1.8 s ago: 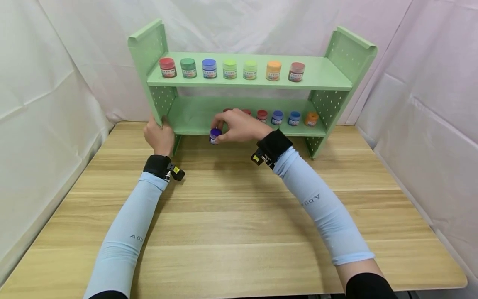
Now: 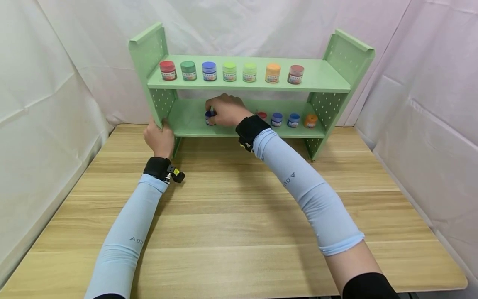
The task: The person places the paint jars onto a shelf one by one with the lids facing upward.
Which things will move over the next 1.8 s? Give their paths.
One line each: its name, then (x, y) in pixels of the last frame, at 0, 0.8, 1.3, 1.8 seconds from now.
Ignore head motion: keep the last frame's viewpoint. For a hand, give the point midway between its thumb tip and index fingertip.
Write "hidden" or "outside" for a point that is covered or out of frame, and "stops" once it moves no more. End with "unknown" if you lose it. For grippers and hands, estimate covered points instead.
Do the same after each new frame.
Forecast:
right hand: (206, 116) (207, 112) (239, 121) (265, 157)

